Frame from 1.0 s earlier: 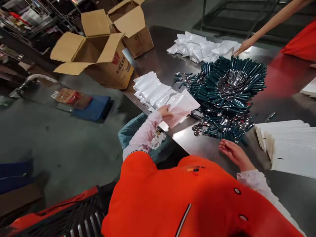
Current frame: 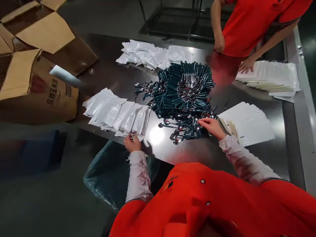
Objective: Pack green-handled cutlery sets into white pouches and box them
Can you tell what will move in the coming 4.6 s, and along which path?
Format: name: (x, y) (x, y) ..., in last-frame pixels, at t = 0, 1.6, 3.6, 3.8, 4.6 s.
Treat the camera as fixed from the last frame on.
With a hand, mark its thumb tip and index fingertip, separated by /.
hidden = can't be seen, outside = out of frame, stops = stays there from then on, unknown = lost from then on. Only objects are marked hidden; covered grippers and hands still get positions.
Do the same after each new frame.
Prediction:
bunch of green-handled spoons: hidden hidden hidden (218, 147) (207, 131)
right hand: (197, 122)/(197, 122) (217, 145)/(214, 147) unknown

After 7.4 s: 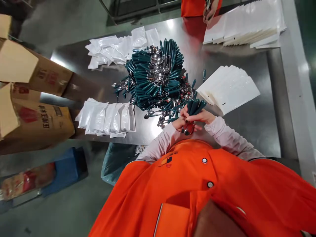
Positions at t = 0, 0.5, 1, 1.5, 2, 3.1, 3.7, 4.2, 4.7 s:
bunch of green-handled spoons: (194, 111) (194, 116) (199, 123) (193, 122) (186, 123) (179, 121) hidden hidden hidden
white pouch: hidden hidden hidden (240, 102) (217, 123) (185, 129) (189, 132) (190, 136) (192, 132)
right hand: (187, 119)/(187, 114) (192, 118)/(192, 99) (196, 122)/(199, 117) (223, 106)/(221, 107) (198, 122)/(196, 123) (178, 131)/(176, 120) (189, 125)/(189, 122) (189, 127)/(187, 126) (196, 123)/(197, 122)

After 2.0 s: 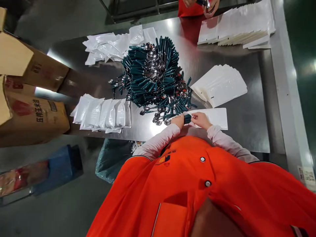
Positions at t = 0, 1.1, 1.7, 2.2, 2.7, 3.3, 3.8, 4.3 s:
bunch of green-handled spoons: (181, 120) (171, 114) hidden hidden hidden hidden hidden hidden
white pouch: (210, 119) (178, 124) (182, 127) (182, 131) (185, 127) (189, 128) (189, 124) (170, 114)
left hand: (183, 121)/(181, 117) (173, 104)/(170, 101) (178, 116)/(179, 114) (185, 114)/(185, 115) (178, 118)/(174, 116) (182, 115)/(182, 116) (185, 117)/(182, 108) unknown
right hand: (192, 118)/(190, 119) (171, 124)/(169, 114) (182, 120)/(183, 117) (182, 122)/(181, 122) (189, 118)/(190, 118) (201, 118)/(199, 116) (193, 116)/(195, 110) (185, 103)/(183, 106)

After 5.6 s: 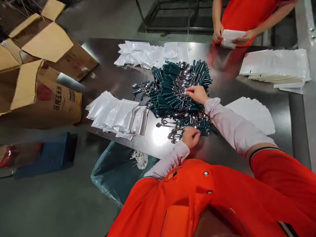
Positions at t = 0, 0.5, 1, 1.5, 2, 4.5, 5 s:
bunch of green-handled spoons: hidden (174, 93) (174, 94) (176, 97) (179, 97) (214, 153) (212, 157)
left hand: (200, 134)/(201, 135) (189, 137)/(191, 138) (192, 137)/(193, 139) (189, 138)/(191, 139) (189, 136)/(190, 137) (218, 159)/(212, 152) (218, 159)/(213, 154)

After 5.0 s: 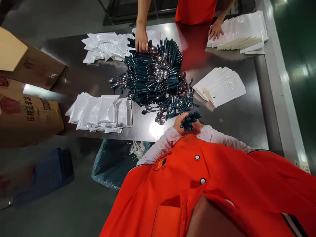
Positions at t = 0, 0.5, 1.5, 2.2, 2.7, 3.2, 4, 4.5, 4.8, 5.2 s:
bunch of green-handled spoons: (190, 121) (180, 110) (161, 113) (186, 123) (182, 126) (186, 122) (183, 120) (180, 119) hidden hidden
white pouch: hidden hidden (224, 93) (208, 116) (205, 115) (213, 123) (184, 123) (176, 124) (181, 123) (186, 125)
left hand: (195, 122)/(192, 119) (191, 116)/(184, 117) (168, 115)/(166, 117) (189, 128)/(182, 124) (187, 130)/(180, 124) (184, 126)/(186, 118) (182, 113)/(188, 109) (176, 119)/(179, 113) (180, 119)/(179, 116) (178, 121)/(176, 122)

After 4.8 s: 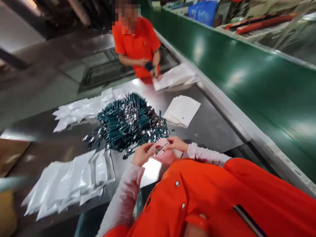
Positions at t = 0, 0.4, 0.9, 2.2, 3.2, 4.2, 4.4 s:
white pouch: (163, 153) (169, 152) (170, 153) (172, 148) (168, 143) (89, 170) (89, 170)
left hand: (157, 150)/(156, 147) (158, 153)/(157, 153) (161, 148)/(159, 147) (161, 145)/(162, 144) (167, 157)/(164, 154) (100, 209)/(83, 224) (119, 200)/(113, 204)
right hand: (162, 150)/(169, 146) (166, 148)/(168, 146) (166, 145)/(167, 146) (174, 140)/(175, 140) unknown

